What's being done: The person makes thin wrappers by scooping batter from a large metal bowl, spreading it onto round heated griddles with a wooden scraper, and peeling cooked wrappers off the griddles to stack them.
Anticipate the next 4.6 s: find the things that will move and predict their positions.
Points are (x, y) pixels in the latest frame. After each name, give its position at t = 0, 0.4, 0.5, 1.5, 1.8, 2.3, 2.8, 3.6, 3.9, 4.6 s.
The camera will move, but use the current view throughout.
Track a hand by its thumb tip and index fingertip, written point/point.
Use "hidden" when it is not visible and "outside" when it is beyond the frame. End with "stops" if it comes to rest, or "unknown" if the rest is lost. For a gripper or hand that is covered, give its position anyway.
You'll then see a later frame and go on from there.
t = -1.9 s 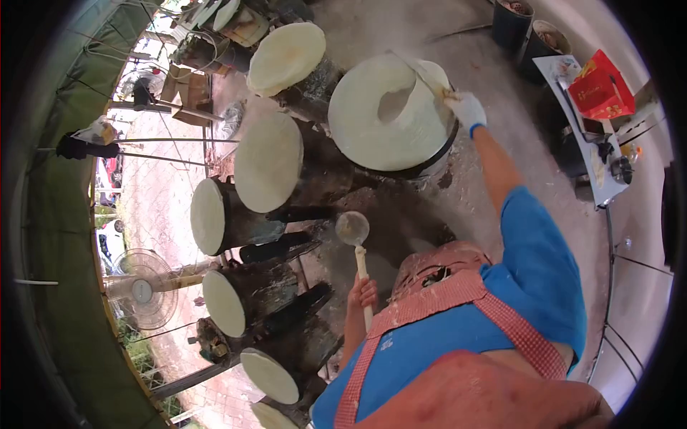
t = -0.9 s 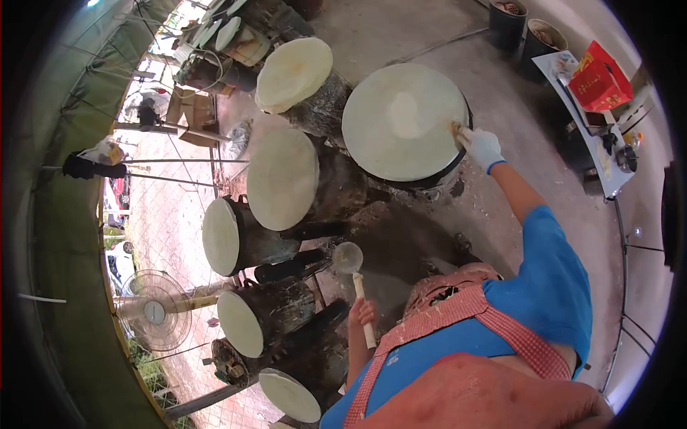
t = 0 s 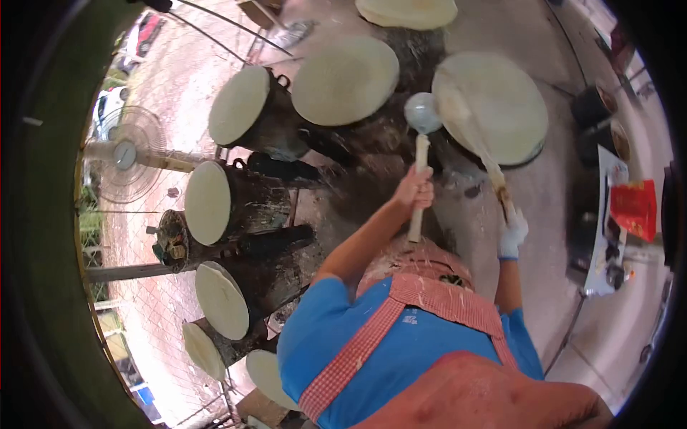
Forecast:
metal ladle with pale handle: (422, 150) (361, 171) (336, 192) (327, 333) (304, 319) (291, 324) (314, 346) (299, 358) (292, 356) (311, 374)
long wooden scraper: (485, 156) (406, 144) (372, 125) (254, 318) (244, 326) (147, 301) (133, 309) (148, 329) (171, 318) (200, 362)
thin round cooked wrapper: (222, 300) (222, 300) (222, 300) (222, 300) (222, 303) (179, 302) (160, 290) (184, 359) (203, 352) (203, 350)
left hand: (428, 166)/(426, 168) (362, 180)/(368, 185) (340, 199)/(345, 203) (338, 335)/(339, 335) (321, 329)/(310, 316) (304, 327)/(293, 317) (322, 345)/(316, 344) (304, 355)/(300, 354) (297, 353)/(290, 351) (313, 370)/(307, 367)
right hand: (500, 203)/(505, 189) (441, 182)/(443, 171) (414, 167)/(416, 162) (237, 283)/(230, 287) (217, 291)/(214, 292) (154, 289)/(153, 285) (133, 302)/(132, 300) (166, 334)/(169, 331) (190, 327)/(194, 328) (206, 352)/(202, 346)

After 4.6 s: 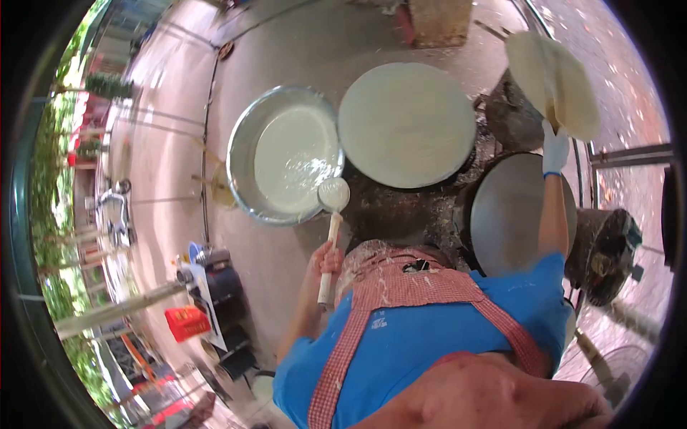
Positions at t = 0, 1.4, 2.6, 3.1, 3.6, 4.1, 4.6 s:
metal ladle with pale handle: (334, 225) (98, 208) (540, 252) (565, 195) (450, 199) (444, 200) (446, 208)
long wooden scraper: (551, 88) (166, 149) (533, 320) (543, 269) (539, 259) (536, 254) (557, 253)
left hand: (329, 242)/(342, 234) (112, 221)/(110, 207) (522, 268)/(529, 254) (530, 210)/(551, 197) (422, 220)/(437, 200) (417, 219)/(431, 199) (419, 233)/(432, 211)
right hand: (546, 121)/(557, 122) (233, 208)/(239, 191) (495, 357)/(508, 354) (517, 297)/(521, 295) (508, 283)/(508, 276) (517, 294)/(518, 286) (544, 287)/(543, 277)

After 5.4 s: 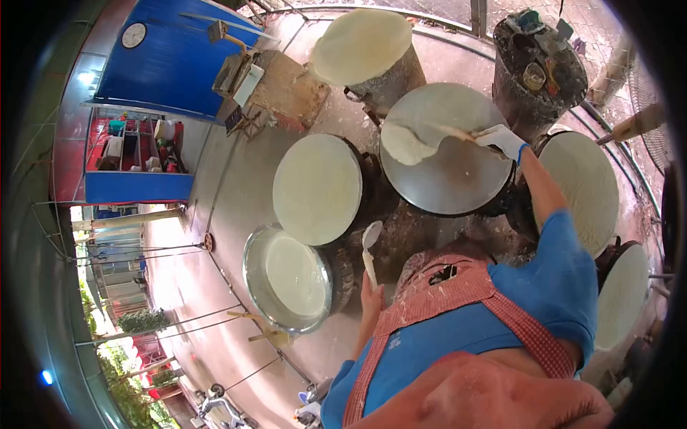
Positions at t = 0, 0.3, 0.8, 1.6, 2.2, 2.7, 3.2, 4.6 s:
metal ladle with pale handle: (368, 257) (367, 268) (367, 283) (350, 299) (342, 311) (365, 302) (380, 291) (368, 245)
long wooden scraper: (445, 130) (456, 151) (452, 135) (426, 224) (481, 202) (458, 204) (492, 205) (508, 169)
left hand: (381, 285)/(366, 269) (382, 293)/(365, 278) (384, 307)/(368, 295) (355, 324)/(347, 306) (346, 327)/(345, 334) (365, 321)/(364, 319) (383, 308)/(383, 305) (366, 259)/(363, 272)
right hand: (482, 145)/(481, 147) (490, 153)/(487, 155) (504, 153)/(500, 153) (444, 262)/(451, 257) (477, 241)/(483, 234) (472, 237)/(476, 232) (500, 233)/(503, 225) (514, 207)/(518, 203)

